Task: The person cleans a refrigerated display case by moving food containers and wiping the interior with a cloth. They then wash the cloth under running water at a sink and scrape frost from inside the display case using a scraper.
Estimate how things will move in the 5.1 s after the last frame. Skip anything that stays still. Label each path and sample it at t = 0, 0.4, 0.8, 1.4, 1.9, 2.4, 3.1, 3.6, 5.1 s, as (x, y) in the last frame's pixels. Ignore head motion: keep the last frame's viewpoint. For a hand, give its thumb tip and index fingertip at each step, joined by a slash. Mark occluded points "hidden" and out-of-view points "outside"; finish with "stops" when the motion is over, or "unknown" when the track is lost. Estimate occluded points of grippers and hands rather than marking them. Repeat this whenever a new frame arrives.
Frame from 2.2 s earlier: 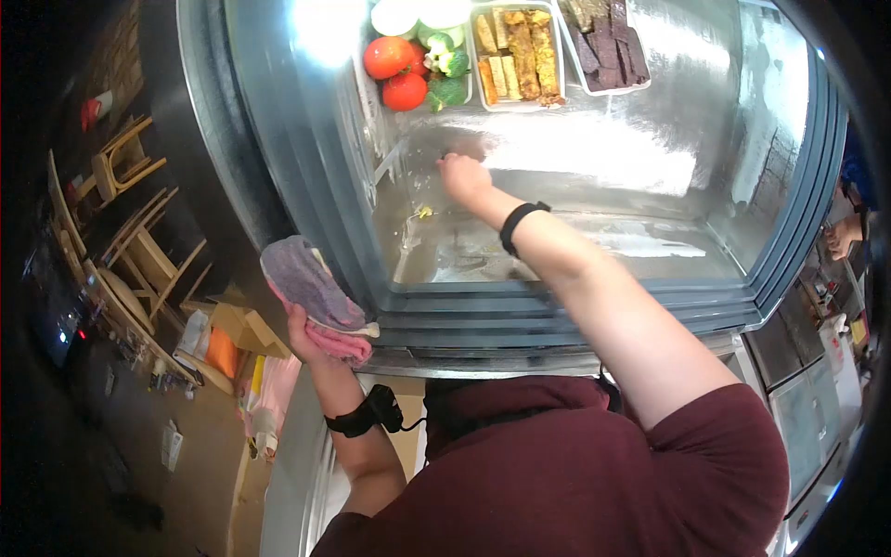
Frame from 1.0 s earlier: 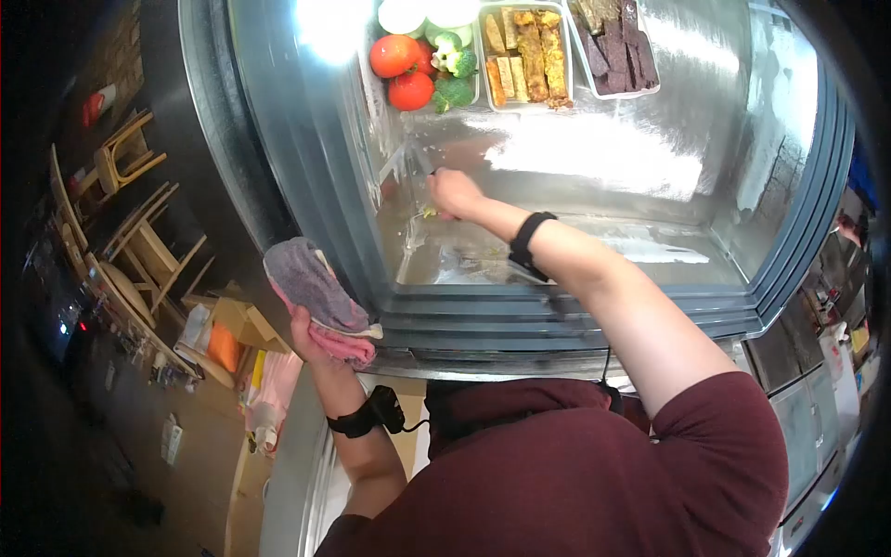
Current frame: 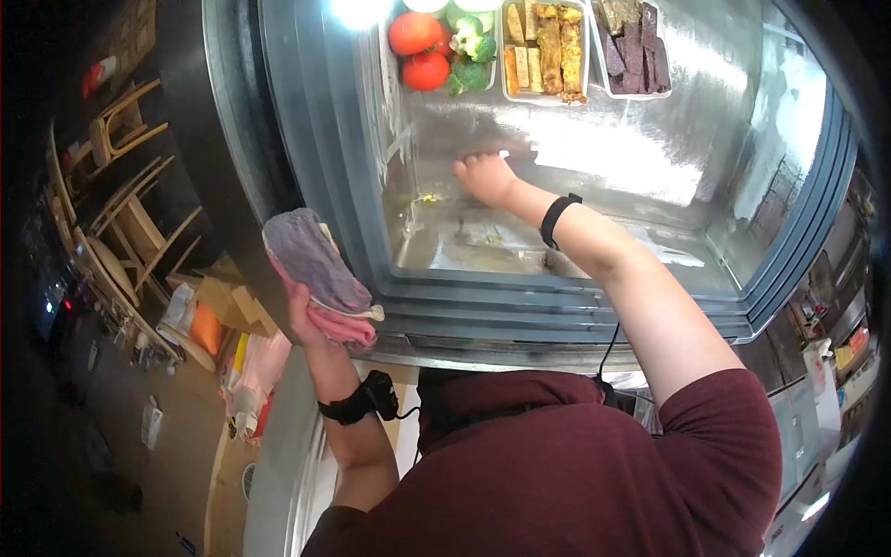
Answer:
small black-handled knife: (454, 170) (447, 182) (438, 199) (424, 224) (425, 225) (407, 243) (444, 165) (440, 165) (454, 206)
right hand: (473, 182)/(469, 175) (479, 210)/(477, 204) (426, 220)/(432, 224) (444, 249)/(452, 246) (408, 234)/(419, 249) (397, 244)/(410, 258) (464, 165)/(455, 164) (454, 164)/(451, 163) (478, 212)/(460, 207)

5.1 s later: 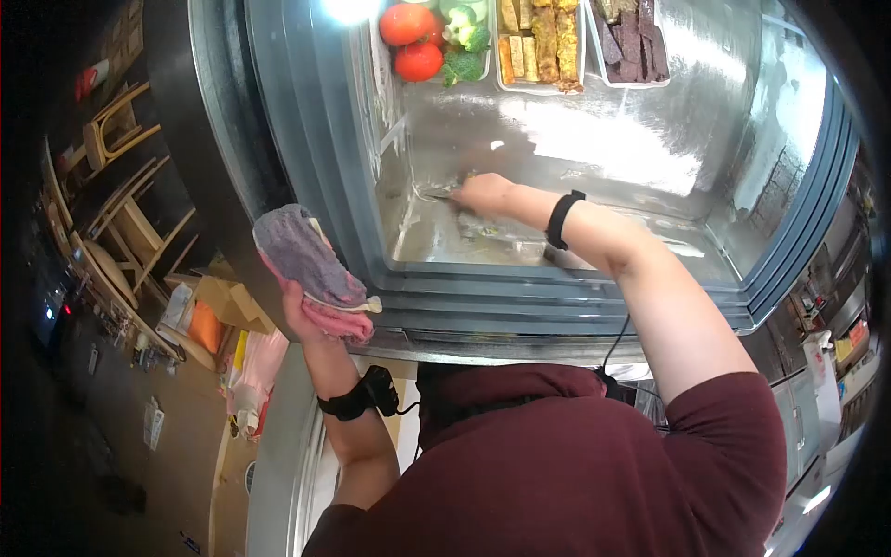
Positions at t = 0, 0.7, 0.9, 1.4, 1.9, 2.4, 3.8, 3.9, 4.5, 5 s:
small black-handled knife: (450, 198) (455, 164) (447, 140) (439, 145) (462, 116) (449, 144) (462, 199) (458, 203) (460, 198) (516, 191)
right hand: (474, 203)/(456, 199) (471, 171)/(460, 164) (459, 148)/(451, 144) (458, 153)/(457, 152) (479, 124)/(466, 117) (468, 150)/(457, 143) (482, 203)/(460, 193) (479, 207)/(462, 198) (475, 200)/(473, 194) (535, 193)/(532, 188)

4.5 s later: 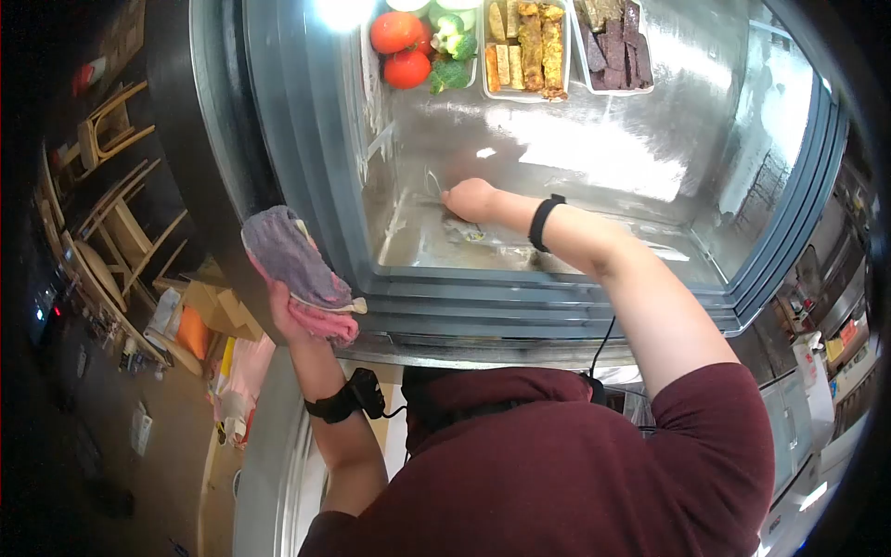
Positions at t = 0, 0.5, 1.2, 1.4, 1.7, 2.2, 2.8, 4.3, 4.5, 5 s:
pink and gray cloth: (298, 273) (299, 273) (299, 272) (299, 271) (297, 272) (301, 269) (543, 239) (484, 182) (476, 183) (431, 171)
small black-handled knife: (445, 205) (501, 198) (490, 175) (488, 113) (484, 134) (532, 121) (605, 127) stops
left hand: (271, 278)/(279, 242) (270, 280)/(283, 246) (267, 281)/(280, 248) (269, 280)/(282, 247) (270, 279)/(282, 246) (277, 281)/(282, 241) (490, 268)/(510, 219) (443, 181)/(421, 170) (451, 178)/(417, 172) (426, 154)/(429, 174)
right hand: (460, 206)/(458, 200) (520, 200)/(517, 195) (508, 185)/(501, 176) (506, 136)/(495, 117) (503, 152)/(483, 129) (547, 140)/(533, 114) (586, 257)/(583, 206) (517, 176)/(543, 166) (501, 180)/(524, 179) (421, 168)/(423, 180)

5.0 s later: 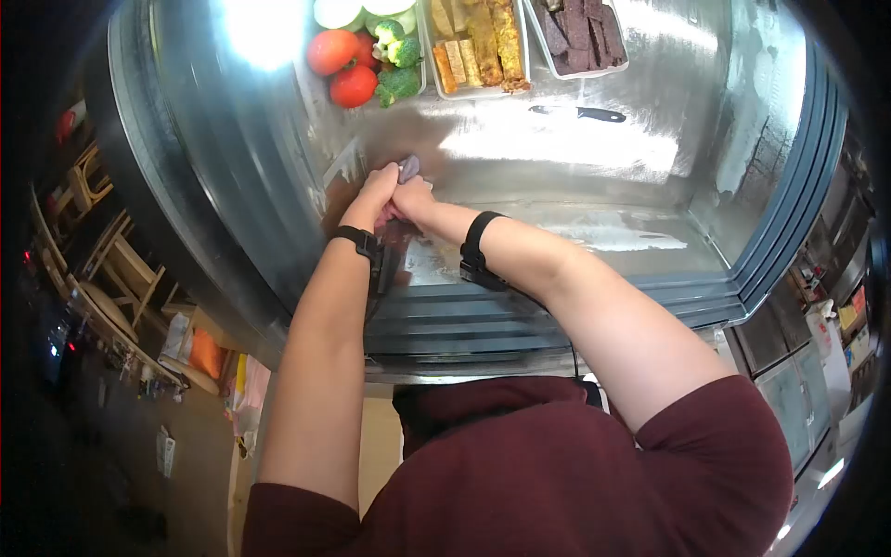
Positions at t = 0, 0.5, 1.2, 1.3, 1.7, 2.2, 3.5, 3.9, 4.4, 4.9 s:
pink and gray cloth: (402, 181) (396, 180) (302, 317) (313, 337) (325, 332) (316, 339) (314, 326) (312, 330) (314, 335) (309, 338)
small black-handled knife: (578, 113) (578, 113) (572, 123) (569, 129) (486, 265) (467, 255) (475, 238) (462, 114) (424, 151) (459, 172)
left hand: (395, 165)/(402, 184) (399, 146)/(400, 154) (291, 344)/(292, 293) (301, 361)/(301, 310) (313, 360)/(312, 322) (308, 363)/(304, 325) (300, 353)/(300, 313) (303, 362)/(300, 312) (302, 367)/(298, 319) (301, 372)/(295, 320)
right hand: (390, 181)/(394, 191) (402, 145)/(377, 163) (584, 130)/(580, 117) (580, 141)/(578, 129) (518, 275)/(488, 260) (495, 261)/(469, 253) (499, 246)/(476, 235) (488, 131)/(469, 118) (447, 162)/(422, 152) (480, 176)/(462, 180)

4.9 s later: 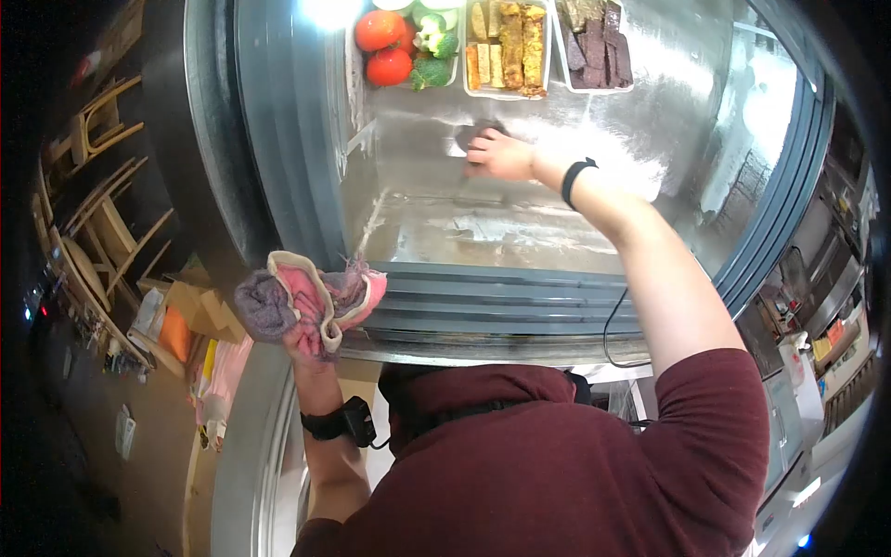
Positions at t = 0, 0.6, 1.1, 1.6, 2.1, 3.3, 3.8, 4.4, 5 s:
pink and gray cloth: (306, 302) (313, 301) (315, 299) (312, 300) (314, 299) (337, 403) (350, 374) (335, 336) (346, 336)
small black-handled knife: (469, 166) (493, 156) (529, 181) (518, 199) (525, 225) (596, 282) (538, 167) (497, 183) (527, 198)
left hand: (294, 336)/(292, 283) (301, 329)/(298, 267) (307, 329)/(300, 265) (298, 327)/(299, 270) (302, 325)/(307, 279) (302, 435)/(312, 371) (315, 405)/(325, 337) (306, 356)/(319, 294) (315, 361)/(324, 294)
right hand: (488, 172)/(471, 173) (515, 155)/(496, 151) (557, 190)/(532, 179) (539, 205)/(522, 200) (547, 231)/(528, 223) (609, 294)/(599, 276) (552, 173)/(541, 169) (519, 178)/(498, 175) (548, 202)/(530, 194)

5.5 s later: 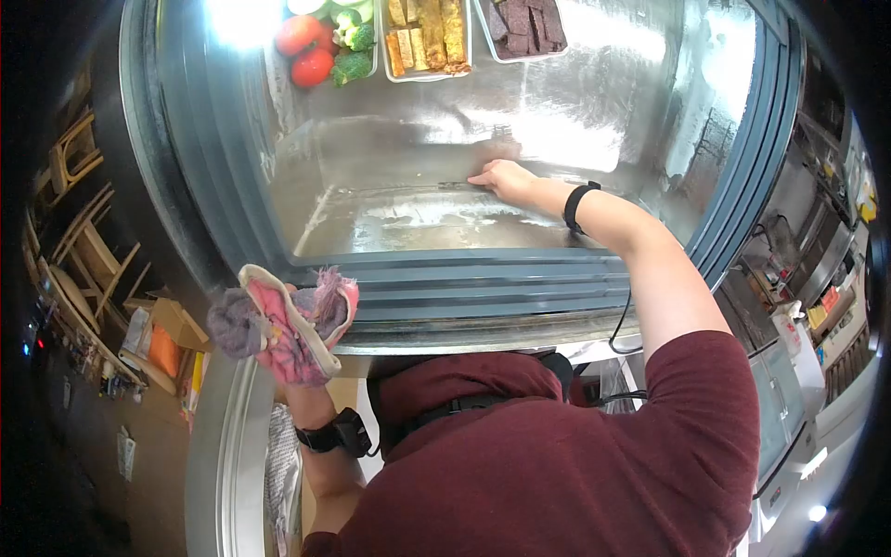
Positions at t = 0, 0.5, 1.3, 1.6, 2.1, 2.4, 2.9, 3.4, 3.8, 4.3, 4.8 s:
pink and gray cloth: (283, 323) (282, 326) (311, 348) (287, 332) (264, 351) (267, 343) (273, 342) (277, 338) (276, 336) (273, 349) (299, 339)
small black-handled knife: (469, 182) (476, 186) (366, 398) (399, 367) (436, 104) (430, 167) (440, 182) (481, 179) (476, 185) (497, 207) (422, 355)
left hand: (252, 352)/(261, 286) (249, 349)/(264, 295) (277, 383)/(311, 291) (250, 350)/(262, 310) (238, 389)/(240, 324) (238, 377)/(240, 314) (241, 379)/(253, 309) (244, 372)/(255, 305) (246, 376)/(252, 304) (240, 384)/(248, 320) (257, 372)/(284, 309)
right hand: (491, 183)/(473, 181) (498, 184)/(476, 184) (414, 388)/(351, 408) (450, 372)/(391, 388) (460, 117)/(439, 106) (456, 171)/(434, 166) (458, 183)/(443, 180) (498, 180)/(485, 178) (490, 186)/(479, 183) (506, 202)/(494, 197) (455, 357)/(422, 347)

